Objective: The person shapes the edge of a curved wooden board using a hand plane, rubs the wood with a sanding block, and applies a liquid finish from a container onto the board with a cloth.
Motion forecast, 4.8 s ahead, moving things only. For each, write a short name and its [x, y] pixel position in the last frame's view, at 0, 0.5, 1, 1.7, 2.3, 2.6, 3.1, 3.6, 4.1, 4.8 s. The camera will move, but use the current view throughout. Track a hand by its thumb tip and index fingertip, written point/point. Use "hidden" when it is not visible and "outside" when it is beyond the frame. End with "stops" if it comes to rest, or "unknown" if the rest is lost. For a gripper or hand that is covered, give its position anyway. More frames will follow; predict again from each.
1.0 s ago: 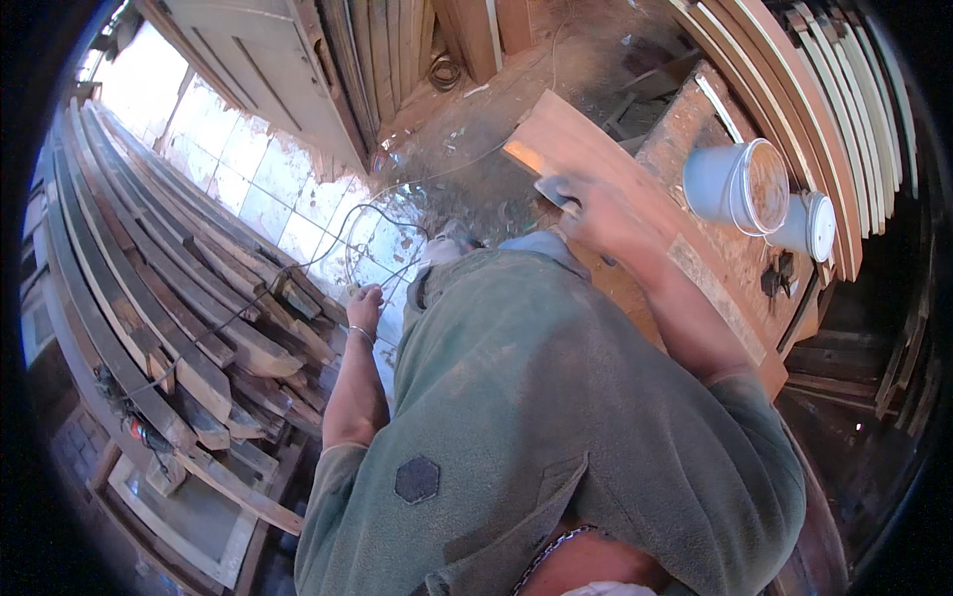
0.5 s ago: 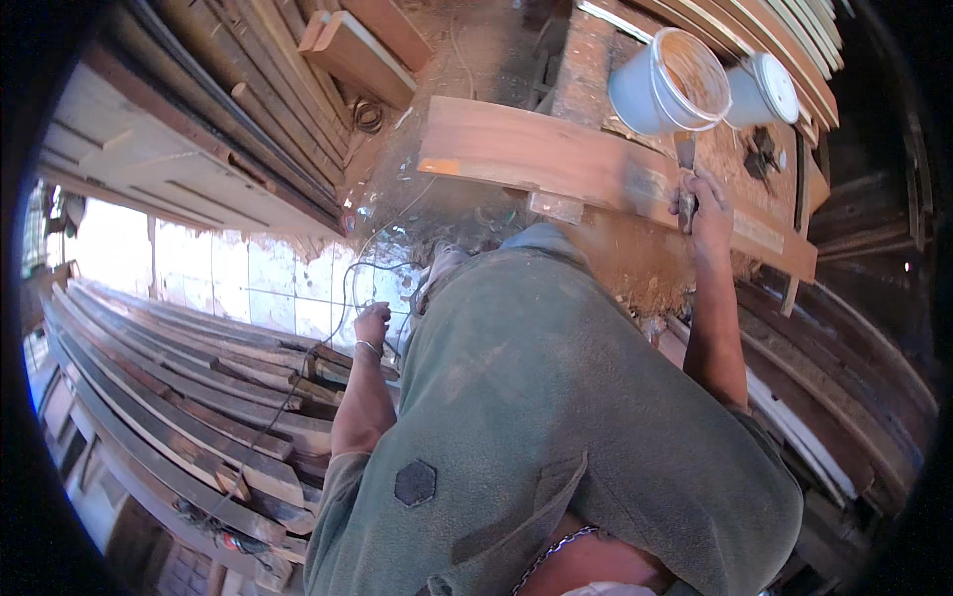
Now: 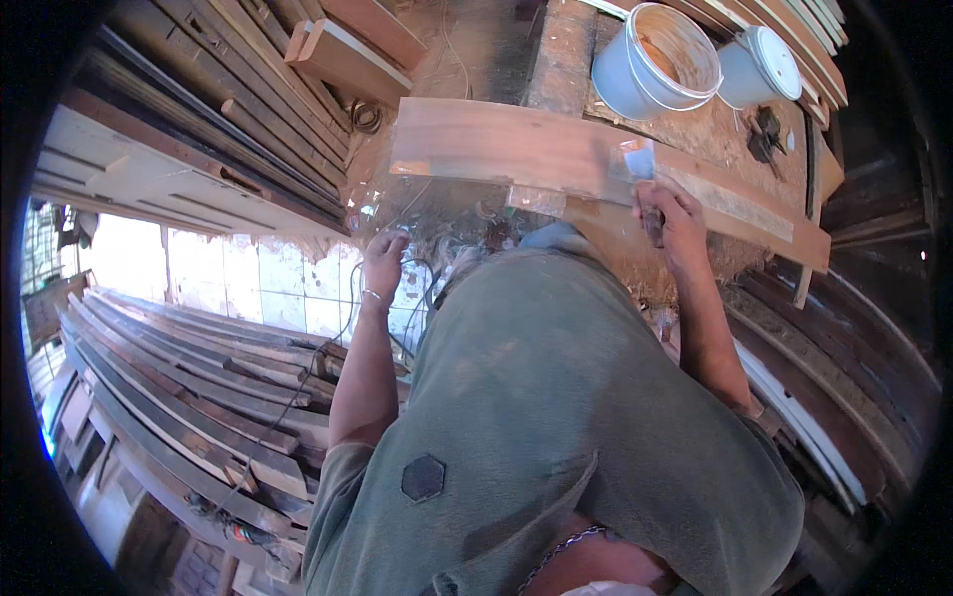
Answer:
metal putty knife with wooden handle: [645, 179] [699, 66] [635, 78] [670, 43] [536, 157] [521, 162] [506, 149] [498, 152] [492, 167] [567, 167]
left hand: [401, 239]/[407, 237] [449, 346]/[448, 346] [471, 372]/[473, 370] [485, 357]/[483, 353] [488, 335]/[486, 332] [500, 356]/[500, 355] [494, 353]/[493, 350] [498, 356]/[498, 353] [501, 347]/[501, 344] [466, 338]/[465, 339]
right hand: [652, 190]/[640, 181] [696, 58]/[685, 64] [621, 58]/[624, 64] [677, 37]/[658, 30] [541, 151]/[535, 140] [520, 157]/[516, 141] [505, 145]/[503, 129] [494, 144]/[493, 127] [518, 168]/[503, 158] [579, 179]/[571, 157]

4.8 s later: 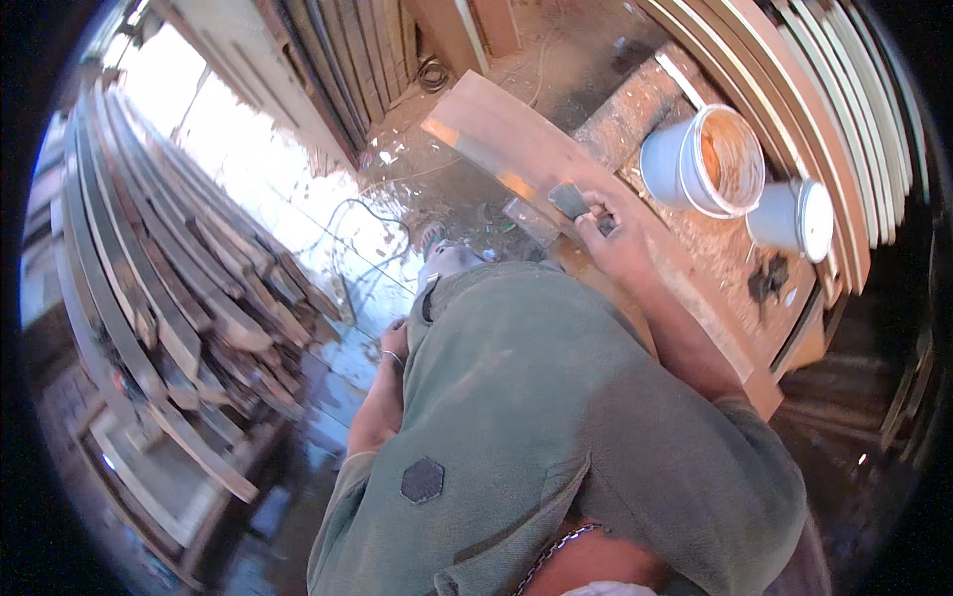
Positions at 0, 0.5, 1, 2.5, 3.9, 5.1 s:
metal putty knife with wooden handle: [578, 207] [524, 216] [672, 305] [689, 157] [586, 227] [580, 217]
left hand: [407, 314]/[405, 315] [338, 231]/[341, 230] [356, 220]/[360, 221] [421, 309]/[423, 304] [445, 339]/[447, 336] [436, 338]/[438, 338]
right hand: [582, 223]/[585, 201] [527, 222]/[534, 214] [677, 302]/[682, 295] [688, 136]/[682, 139] [589, 222]/[593, 203] [599, 223]/[584, 200]

